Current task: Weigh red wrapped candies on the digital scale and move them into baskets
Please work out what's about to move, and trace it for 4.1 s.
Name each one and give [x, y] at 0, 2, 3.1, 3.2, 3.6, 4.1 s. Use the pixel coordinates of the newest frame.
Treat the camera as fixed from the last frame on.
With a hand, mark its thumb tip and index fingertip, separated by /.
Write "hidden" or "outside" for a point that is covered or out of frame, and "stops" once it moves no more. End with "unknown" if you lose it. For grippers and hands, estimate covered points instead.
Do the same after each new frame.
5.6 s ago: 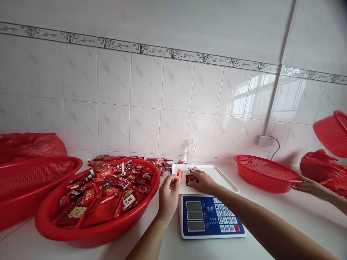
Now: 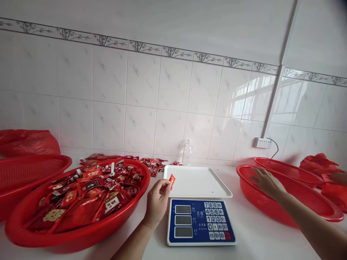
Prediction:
red and white patterned candy: hidden hidden [157, 160] [169, 161] [192, 179] [192, 179]
left hand: [170, 185]/[171, 186] [164, 177]/[168, 175] [158, 169]/[159, 164] [172, 168]/[171, 164] [160, 176]/[160, 169] [136, 191]/[139, 187]

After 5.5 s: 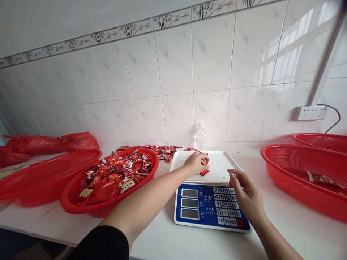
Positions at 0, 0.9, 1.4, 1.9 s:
red and white patterned candy: [204, 160] [114, 140] hidden hidden
left hand: [209, 167]/[208, 161] [121, 145]/[122, 140] unknown

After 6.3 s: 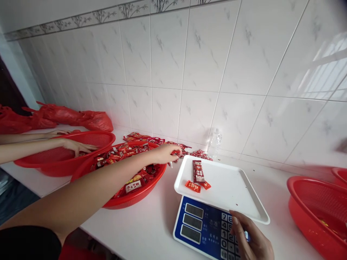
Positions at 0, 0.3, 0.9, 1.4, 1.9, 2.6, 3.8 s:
small orange-red candy: [205, 185] [205, 185] [205, 185] [205, 185] [218, 183] [221, 184] [221, 184]
long dark red candy packet: [198, 171] [198, 171] [198, 171] [198, 171] [217, 187] [218, 174] hidden
bunch of red patterned candies: [177, 152] [198, 169] [203, 172] [205, 171] [211, 174] [208, 171] [209, 182]
left hand: [177, 158]/[181, 157] [206, 180]/[207, 164] [204, 169]/[211, 166] [198, 170]/[198, 168] [221, 195]/[218, 176] [216, 182]/[214, 171] [208, 193]/[217, 177]

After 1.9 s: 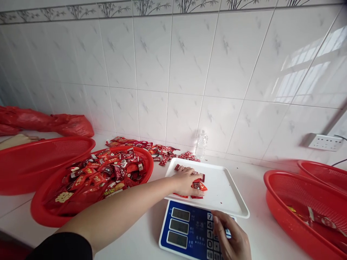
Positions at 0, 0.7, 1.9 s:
long dark red candy packet: [196, 192] [199, 178] hidden
bunch of red patterned candies: [197, 177] [195, 175] [195, 186]
left hand: [206, 198]/[204, 179] [202, 185]/[200, 174] [194, 197]/[203, 179]

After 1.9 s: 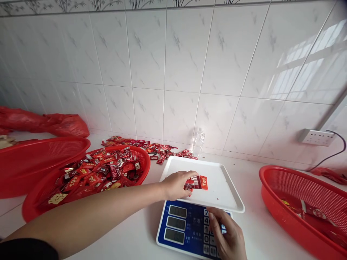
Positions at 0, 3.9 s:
left hand: [191, 195]/[200, 177] [172, 167]/[174, 161]

